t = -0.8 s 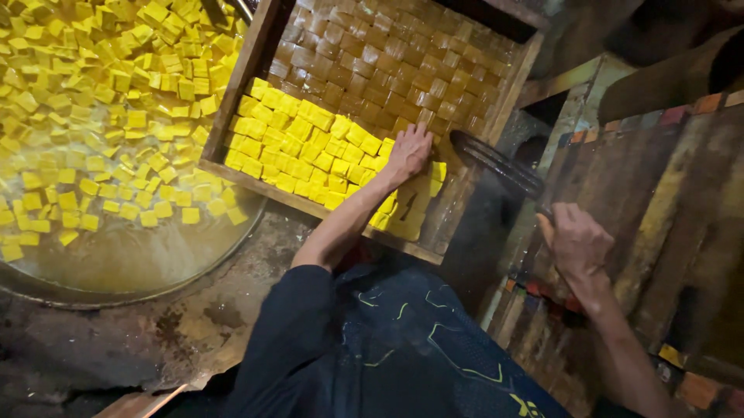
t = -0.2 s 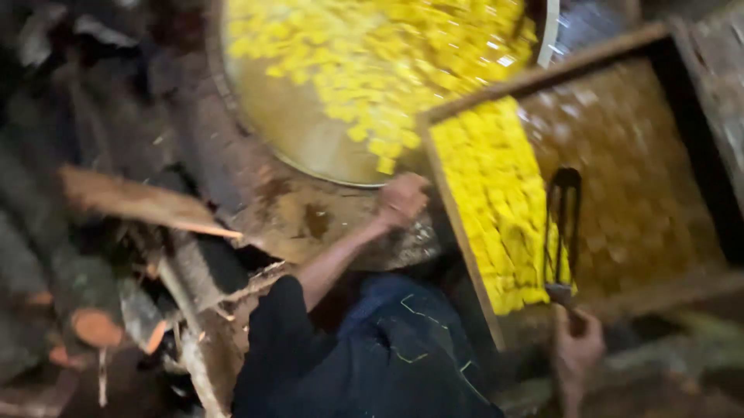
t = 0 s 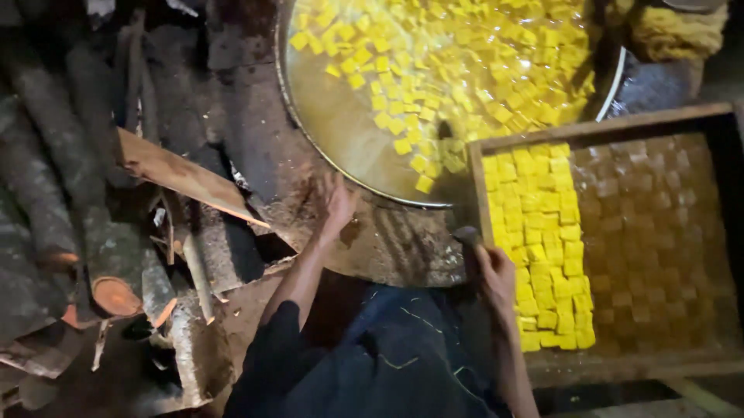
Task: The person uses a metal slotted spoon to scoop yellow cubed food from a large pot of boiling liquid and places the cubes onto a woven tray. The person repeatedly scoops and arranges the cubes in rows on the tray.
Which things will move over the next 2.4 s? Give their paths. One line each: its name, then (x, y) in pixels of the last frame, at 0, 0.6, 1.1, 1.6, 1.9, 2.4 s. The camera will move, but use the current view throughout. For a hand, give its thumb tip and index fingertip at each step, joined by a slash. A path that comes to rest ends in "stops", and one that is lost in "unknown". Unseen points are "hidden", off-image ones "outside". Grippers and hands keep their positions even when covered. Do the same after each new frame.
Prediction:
metal slotted spoon: (456, 186) (384, 129) (386, 118) (405, 113) (398, 111) (376, 93)
scoop of yellow food cubes: hidden hidden (388, 121) (399, 97) (388, 98) (370, 73)
left hand: (358, 192)/(340, 169) (346, 210)/(319, 170) (345, 204)/(320, 165) stops
right hand: (479, 251)/(476, 254) (392, 146)/(400, 153) (407, 157)/(410, 164) (414, 130)/(424, 135) (409, 130)/(420, 135) (388, 113)/(393, 124)

